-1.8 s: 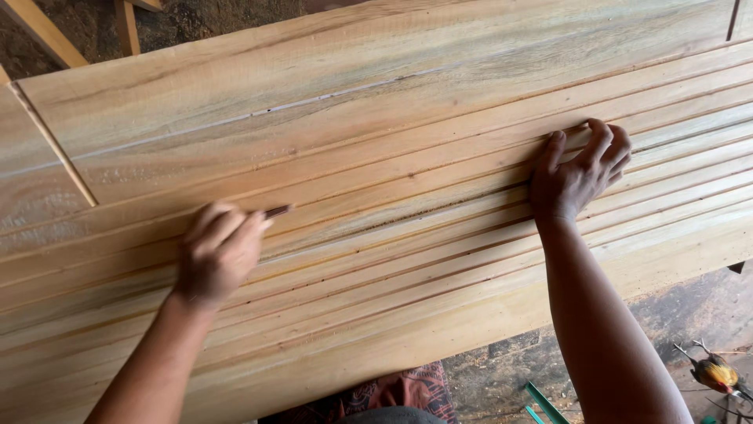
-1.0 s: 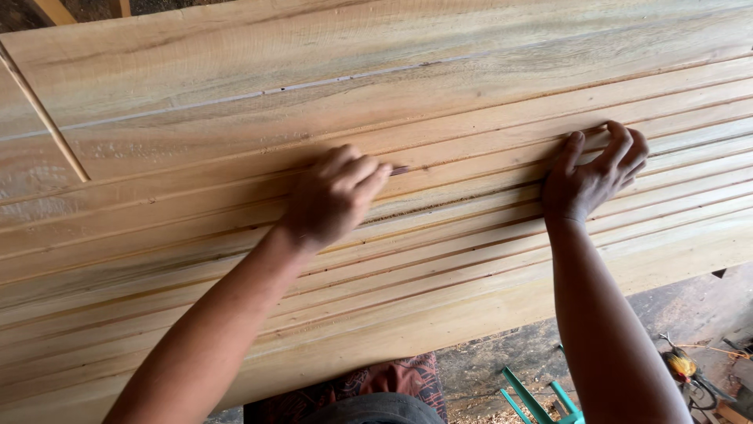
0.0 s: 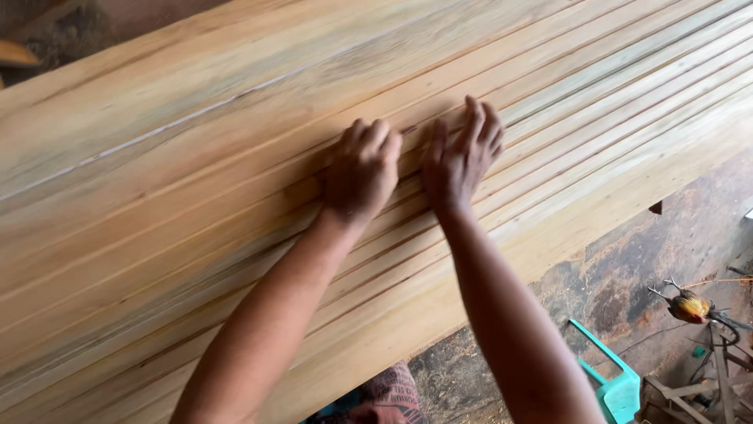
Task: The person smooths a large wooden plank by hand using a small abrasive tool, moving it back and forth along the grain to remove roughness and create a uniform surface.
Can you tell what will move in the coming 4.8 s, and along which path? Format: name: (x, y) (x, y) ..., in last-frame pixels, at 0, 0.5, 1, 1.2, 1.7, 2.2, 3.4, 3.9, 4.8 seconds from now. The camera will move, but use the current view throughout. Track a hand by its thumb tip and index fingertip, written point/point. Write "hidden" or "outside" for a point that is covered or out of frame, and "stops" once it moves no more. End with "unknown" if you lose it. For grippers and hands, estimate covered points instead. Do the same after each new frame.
folded brown sandpaper strip: (402, 132) (459, 89) (472, 97) (467, 95) (465, 98) (481, 87) (413, 118) (169, 282) (328, 191)
left hand: (382, 138)/(382, 142) (444, 95)/(443, 99) (456, 95)/(463, 90) (452, 105)/(460, 100) (449, 104)/(452, 103) (470, 93)/(476, 90) (407, 131)/(416, 117) (168, 289)/(155, 287) (319, 202)/(322, 202)
right hand: (439, 111)/(466, 90) (475, 118)/(486, 108) (547, 102)/(576, 87) (547, 104)/(576, 88) (545, 103)/(575, 83) (545, 102)/(574, 83) (547, 93)/(570, 85) (562, 88)/(584, 75) (567, 101)/(587, 85)

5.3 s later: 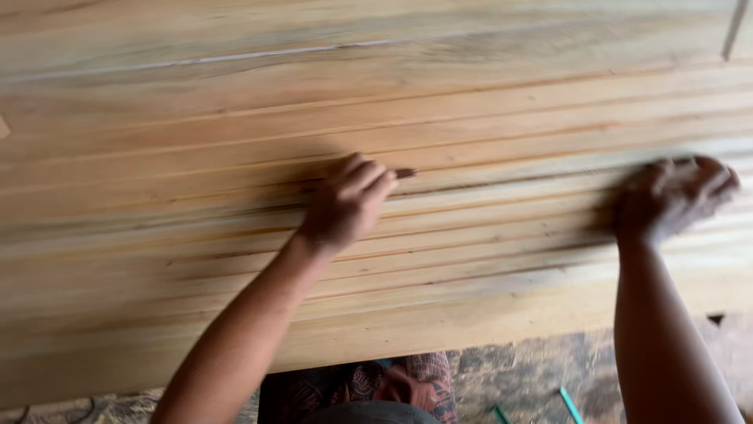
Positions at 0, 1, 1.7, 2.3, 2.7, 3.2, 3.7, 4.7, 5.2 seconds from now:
folded brown sandpaper strip: (399, 174) (544, 167) (577, 150) (624, 148) (622, 153) (515, 169) (652, 157) (637, 189) (539, 232)
left hand: (375, 182)/(377, 187) (523, 178)/(530, 174) (563, 162)/(573, 156) (595, 162)/(603, 158) (617, 156)/(620, 153) (516, 168)/(519, 171) (648, 157)/(653, 160) (683, 202)/(685, 198) (512, 237)/(520, 230)
right hand: (650, 177)/(680, 165) (648, 168)/(683, 162) (643, 165)/(682, 160) (642, 167)/(680, 162) (648, 168)/(684, 164) (653, 177)/(675, 168) (680, 201)/(704, 184) (700, 210)/(722, 192) (568, 239)/(564, 228)

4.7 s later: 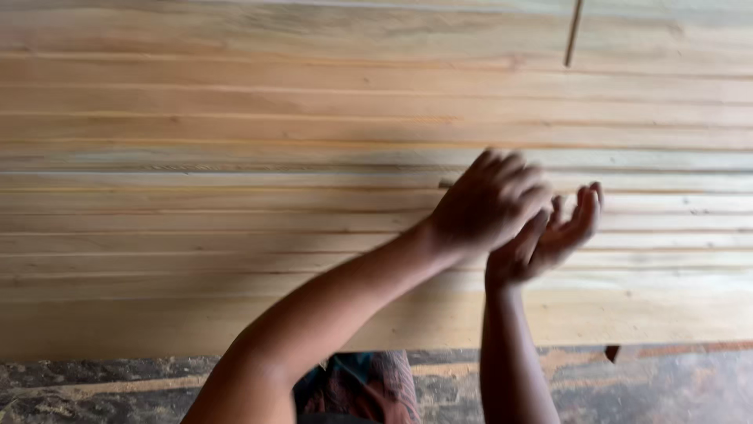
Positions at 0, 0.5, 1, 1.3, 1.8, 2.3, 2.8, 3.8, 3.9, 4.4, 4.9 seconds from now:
folded brown sandpaper strip: (488, 187) (366, 220) (436, 154) (443, 147) (379, 164) (437, 161) (424, 160) (449, 171) (431, 155) (417, 153) (430, 153)
left hand: (528, 204)/(531, 199) (352, 225)/(357, 217) (289, 220)/(276, 196) (284, 224)/(273, 199) (261, 222)/(255, 203) (256, 219)/(251, 201) stops
right hand: (542, 213)/(565, 195) (385, 228)/(376, 216) (460, 150)/(443, 145) (428, 161)/(413, 151) (356, 191)/(337, 171) (411, 181)/(403, 167) (405, 164)/(402, 158) (451, 156)/(454, 148) (438, 159)/(440, 147) (422, 162)/(415, 141) (414, 161)/(399, 154)

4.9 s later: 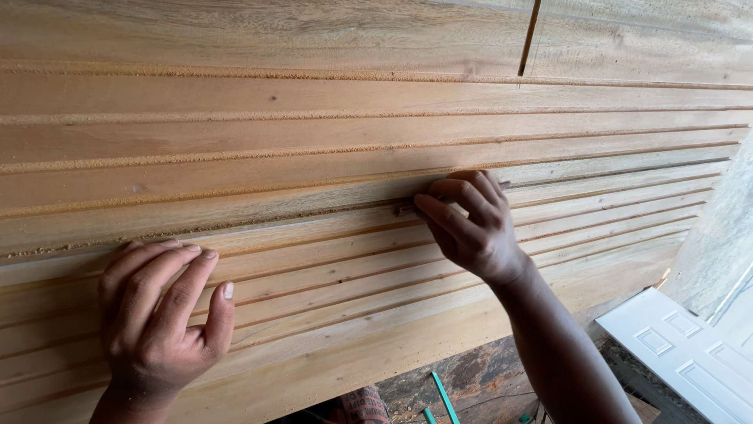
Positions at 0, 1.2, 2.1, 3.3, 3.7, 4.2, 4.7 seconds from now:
folded brown sandpaper strip: (453, 198) (354, 211) (420, 192) (192, 215) (191, 228) (77, 229) outside
left hand: (223, 279)/(213, 257) (233, 285)/(223, 258) (232, 279)/(225, 255) outside outside outside outside
right hand: (427, 201)/(421, 197) (343, 233)/(325, 218) (391, 212)/(381, 205) (170, 236)/(141, 224) (161, 233)/(136, 227) (61, 219)/(19, 218) outside

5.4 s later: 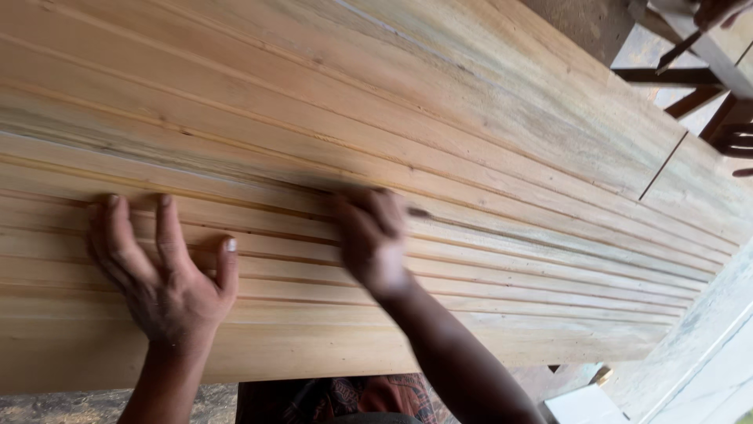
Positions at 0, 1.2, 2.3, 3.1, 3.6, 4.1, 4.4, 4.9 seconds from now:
folded brown sandpaper strip: (381, 205) (561, 267) (662, 289) (490, 258) (360, 239) (200, 204) outside (246, 201)
left hand: (228, 239)/(160, 193) (272, 262)/(238, 236) (288, 266)/(274, 259) (340, 270)/(306, 237) outside outside outside outside
right hand: (340, 208)/(334, 200) (518, 259)/(520, 252) (625, 275)/(629, 272) (453, 273)/(455, 260) (347, 231)/(336, 229) (181, 198)/(157, 194) outside (221, 190)/(206, 182)

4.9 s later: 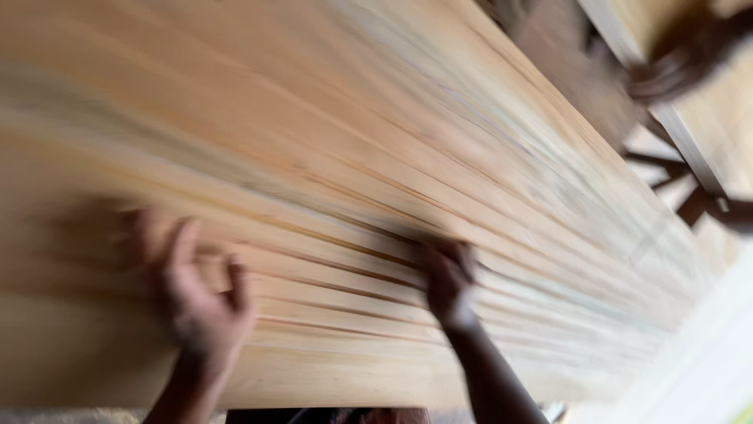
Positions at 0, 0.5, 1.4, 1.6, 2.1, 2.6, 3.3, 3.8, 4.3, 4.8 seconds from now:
folded brown sandpaper strip: (449, 254) (606, 301) (563, 285) (652, 300) (659, 291) (680, 312) (657, 307) (628, 301) (628, 301) (604, 293)
right hand: (422, 244)/(418, 239) (575, 296)/(582, 291) (549, 303)/(551, 287) (619, 294)/(625, 290) (626, 285)/(635, 283) (651, 303)/(656, 303) (644, 316)/(650, 317) (618, 311)/(622, 301) (620, 310)/(622, 297) (591, 303)/(598, 293)

